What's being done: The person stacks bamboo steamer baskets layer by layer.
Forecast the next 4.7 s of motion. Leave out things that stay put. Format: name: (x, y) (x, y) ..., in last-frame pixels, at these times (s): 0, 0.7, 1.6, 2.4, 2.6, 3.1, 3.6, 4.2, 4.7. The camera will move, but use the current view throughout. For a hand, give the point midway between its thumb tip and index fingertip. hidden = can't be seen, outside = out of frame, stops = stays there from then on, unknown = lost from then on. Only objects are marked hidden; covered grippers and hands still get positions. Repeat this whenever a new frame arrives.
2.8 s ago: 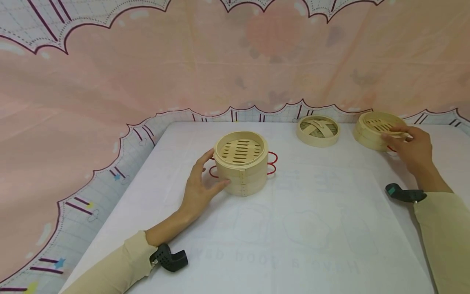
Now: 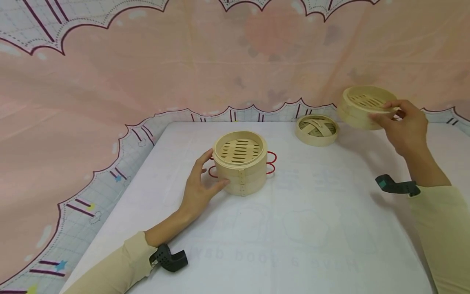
bamboo steamer basket with red handles: (366, 107) (352, 100) (329, 100) (303, 100) (295, 99) (277, 104) (262, 109) (251, 118) (243, 126)
right hand: (371, 109) (359, 103) (336, 106) (312, 105) (304, 104) (289, 108) (274, 113) (265, 120) (257, 130)

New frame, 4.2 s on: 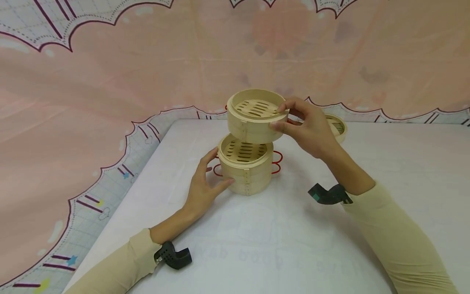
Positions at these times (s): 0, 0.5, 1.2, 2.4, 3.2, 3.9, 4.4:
bamboo steamer basket with red handles: (256, 116) (248, 125) (246, 133) (244, 139) stops
left hand: (220, 164) (219, 163) (219, 164) (219, 164) (206, 151) (211, 135) (214, 139)
right hand: (271, 119) (263, 128) (256, 139) (253, 147) (257, 142) (261, 146) (263, 146)

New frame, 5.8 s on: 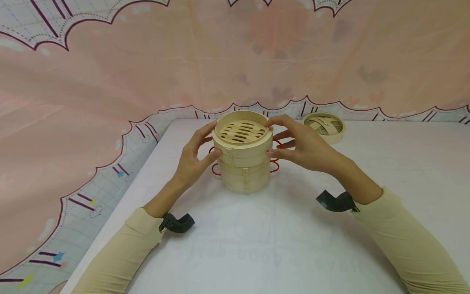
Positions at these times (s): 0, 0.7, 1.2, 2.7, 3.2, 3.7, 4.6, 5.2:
left hand: (214, 136) (215, 138) (216, 138) (216, 139) (215, 139) (213, 142) (217, 145) (216, 145)

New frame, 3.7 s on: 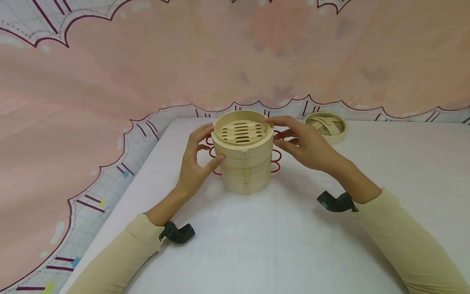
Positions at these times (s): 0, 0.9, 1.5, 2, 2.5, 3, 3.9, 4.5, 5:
right hand: (266, 134) (266, 133) (266, 133) (266, 134) (266, 134) (265, 133) (295, 113) (324, 110) (328, 121)

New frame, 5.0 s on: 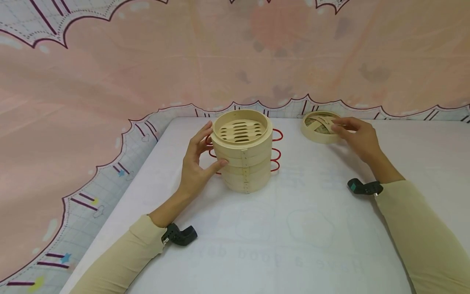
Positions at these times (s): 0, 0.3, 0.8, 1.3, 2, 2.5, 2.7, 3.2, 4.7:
right hand: (328, 123) (332, 127) (324, 136) (323, 136) (321, 138) (321, 138) (321, 138) (321, 138) (326, 130)

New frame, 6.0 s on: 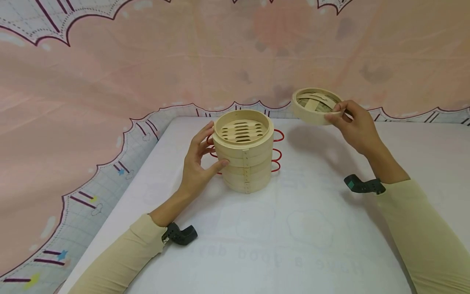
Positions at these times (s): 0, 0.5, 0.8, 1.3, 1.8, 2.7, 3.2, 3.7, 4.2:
woven bamboo steamer lid: (317, 106) (308, 102) (302, 100) (293, 99) (282, 94) (259, 107) (252, 113) (247, 117) (244, 119)
right hand: (325, 115) (320, 112) (317, 111) (307, 108) (299, 103) (278, 114) (271, 120) (267, 123) (264, 125)

